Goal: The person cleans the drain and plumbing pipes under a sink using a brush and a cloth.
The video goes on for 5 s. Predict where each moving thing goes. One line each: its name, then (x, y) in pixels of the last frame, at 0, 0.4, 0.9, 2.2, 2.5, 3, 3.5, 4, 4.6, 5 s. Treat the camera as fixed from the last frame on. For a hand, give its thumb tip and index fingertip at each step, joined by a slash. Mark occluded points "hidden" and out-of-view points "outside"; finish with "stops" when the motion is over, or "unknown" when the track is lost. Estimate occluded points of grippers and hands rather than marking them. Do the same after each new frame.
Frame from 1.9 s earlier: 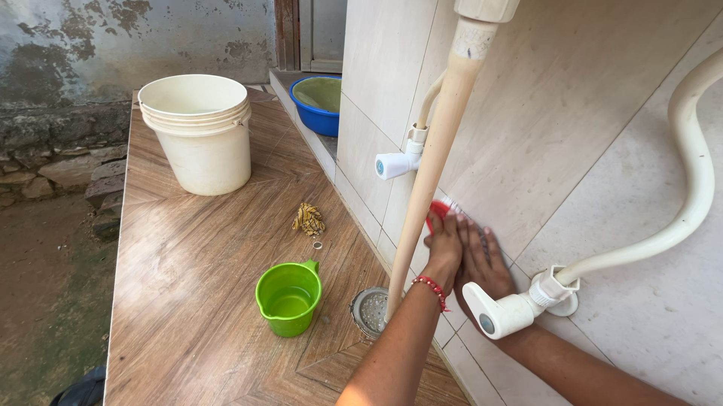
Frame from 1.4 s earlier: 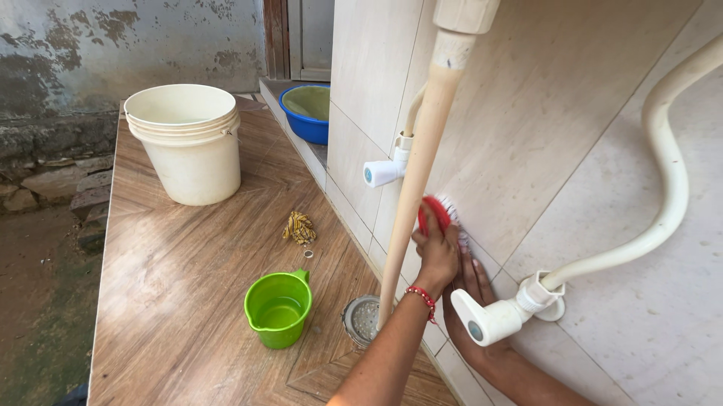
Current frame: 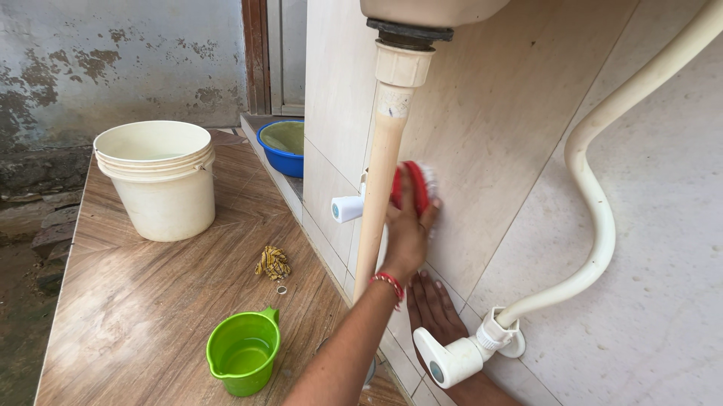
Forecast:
red scrub brush with white bristles: (413, 189) (484, 243) (451, 175) (467, 232) (487, 267) (488, 295) (481, 330) (482, 351) (469, 369) (464, 354)
left hand: (443, 205)/(407, 165) (493, 277)/(502, 220) (475, 196)/(439, 145) (483, 267)/(482, 207) (492, 312)/(511, 248) (486, 327)/(504, 281) (508, 381)/(491, 305) (505, 393)/(491, 324) outside/(479, 350) (476, 403)/(474, 339)
right hand: (419, 325)/(415, 288) (425, 335)/(417, 303) (418, 324)/(412, 293) (451, 381)/(433, 341) (501, 405)/(474, 382) (549, 322)/(532, 292) (593, 321)/(498, 288) (574, 311)/(481, 291) (578, 306)/(485, 288) (563, 291)/(482, 291)

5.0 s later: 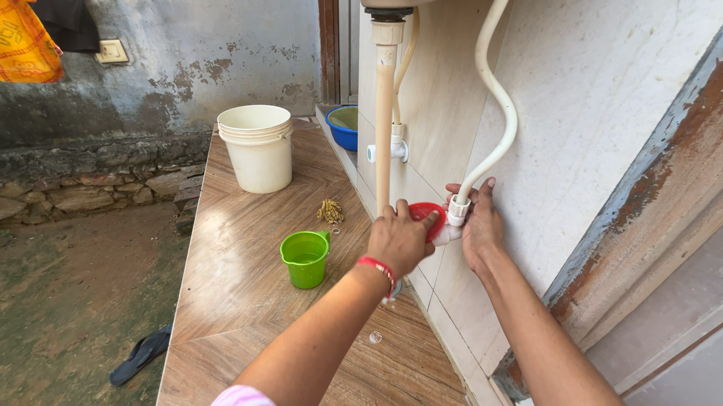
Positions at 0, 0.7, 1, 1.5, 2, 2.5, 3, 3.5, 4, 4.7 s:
red scrub brush with white bristles: (426, 221) (427, 227) (417, 216) (424, 236) (409, 222) (398, 211) (408, 223) (418, 225) (401, 216) (414, 228)
left hand: (430, 250)/(435, 214) (419, 242)/(431, 217) (418, 239)/(420, 212) (409, 254)/(435, 225) (408, 253)/(421, 214) (410, 232)/(409, 199) (407, 253)/(419, 214) (414, 260)/(428, 219) (412, 238)/(414, 206) (413, 261)/(426, 221)
right hand: (496, 180)/(449, 190) (486, 185)/(455, 189) (478, 182)/(445, 188) (483, 182)/(450, 197) (477, 180)/(452, 193) (475, 183)/(450, 193) (457, 175)/(445, 200) (449, 182)/(442, 198) (453, 186)/(445, 200) (452, 186)/(443, 205)

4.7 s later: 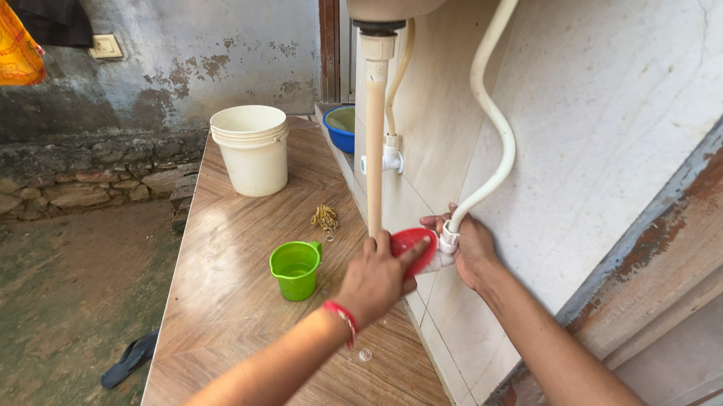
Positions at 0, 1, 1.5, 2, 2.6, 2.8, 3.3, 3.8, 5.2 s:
red scrub brush with white bristles: (413, 250) (397, 237) (415, 264) (396, 239) (386, 248) (393, 238) (399, 252) (394, 266) (398, 261)
left hand: (412, 287)/(426, 243) (410, 261)/(408, 224) (403, 293)/(432, 253) (407, 266)/(411, 226) (389, 279)/(402, 233) (396, 269)/(410, 227) (399, 287)/(416, 241) (406, 276)/(384, 243) (418, 289)/(398, 238)

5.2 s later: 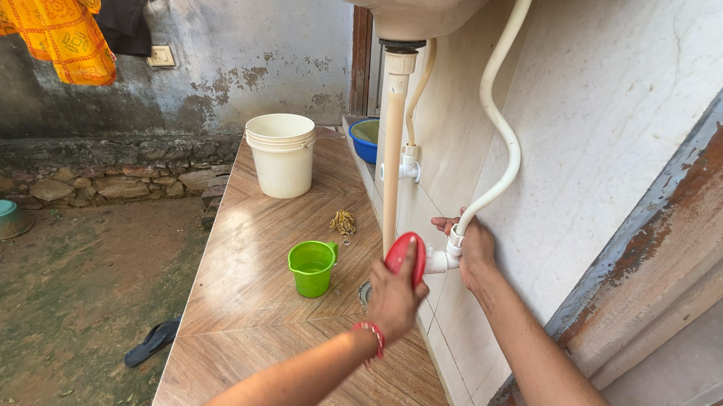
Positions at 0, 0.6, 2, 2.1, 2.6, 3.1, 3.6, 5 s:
red scrub brush with white bristles: (407, 261) (420, 261) (418, 249) (417, 247) (437, 260) (472, 258) (463, 260) (468, 263)
left hand: (424, 288)/(409, 240) (409, 285)/(435, 250) (415, 281)/(433, 234) (421, 281)/(432, 232) (452, 298)/(411, 232) (453, 252)/(452, 218) (455, 237)/(461, 217) (482, 213)/(476, 204)
right hand: (467, 211)/(451, 230) (468, 213)/(452, 232) (470, 217)/(446, 219) (476, 216)/(449, 215) (467, 266)/(458, 260) (493, 248)/(503, 227) (460, 248)/(497, 235) (468, 242)/(480, 230)

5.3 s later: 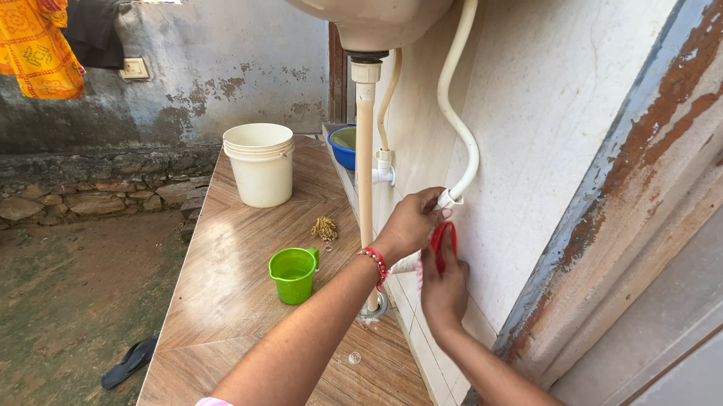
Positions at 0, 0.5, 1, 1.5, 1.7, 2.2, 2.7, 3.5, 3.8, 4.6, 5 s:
red scrub brush with white bristles: (439, 253) (442, 241) (440, 238) (436, 273) (441, 250) (434, 271) (436, 274) (393, 246) (397, 247) (405, 245) (406, 251)
left hand: (447, 208)/(450, 195) (442, 209)/(444, 193) (444, 207)/(445, 189) (427, 226)/(428, 227) (422, 226)/(427, 228) (418, 242)/(427, 239) (414, 245)/(419, 231) (410, 249)/(384, 223) (418, 269)/(389, 222) (412, 267)/(395, 232) (408, 274)/(394, 237)
right hand: (425, 243)/(443, 228) (427, 233)/(453, 215) (427, 230)/(443, 212) (413, 274)/(443, 253) (422, 252)/(450, 233) (410, 275)/(444, 251) (410, 277)/(445, 251) (375, 271)/(374, 267) (380, 297)/(383, 278) (436, 285)/(427, 268) (437, 263)/(442, 238)

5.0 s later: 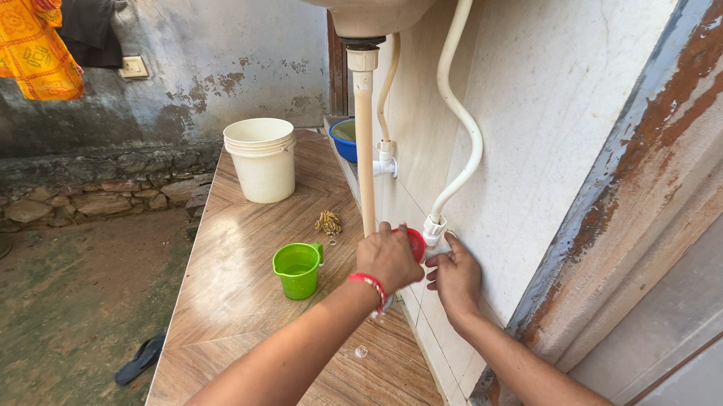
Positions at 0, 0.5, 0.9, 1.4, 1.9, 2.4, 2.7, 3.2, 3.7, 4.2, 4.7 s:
red scrub brush with white bristles: (409, 247) (407, 237) (407, 255) (404, 260) (413, 261) (472, 224) (482, 255) (494, 216) (522, 183) (482, 254) (476, 244)
left hand: (412, 271)/(396, 233) (411, 254)/(396, 233) (389, 279)/(405, 228) (396, 289)/(399, 227) (433, 311)/(377, 234) (428, 284)/(434, 228) (436, 261)/(450, 228) (451, 244)/(463, 204) (467, 223)/(482, 176) (444, 275)/(455, 244) (440, 263)/(448, 230)
right hand: (441, 259)/(446, 232) (445, 255)/(443, 234) (443, 255)/(440, 232) (440, 262)/(439, 250) (409, 263)/(432, 227) (470, 255)/(470, 208) (466, 272)/(467, 236) (490, 244)/(484, 202) (510, 216)/(504, 168) (471, 276)/(466, 235) (467, 268)/(461, 229)

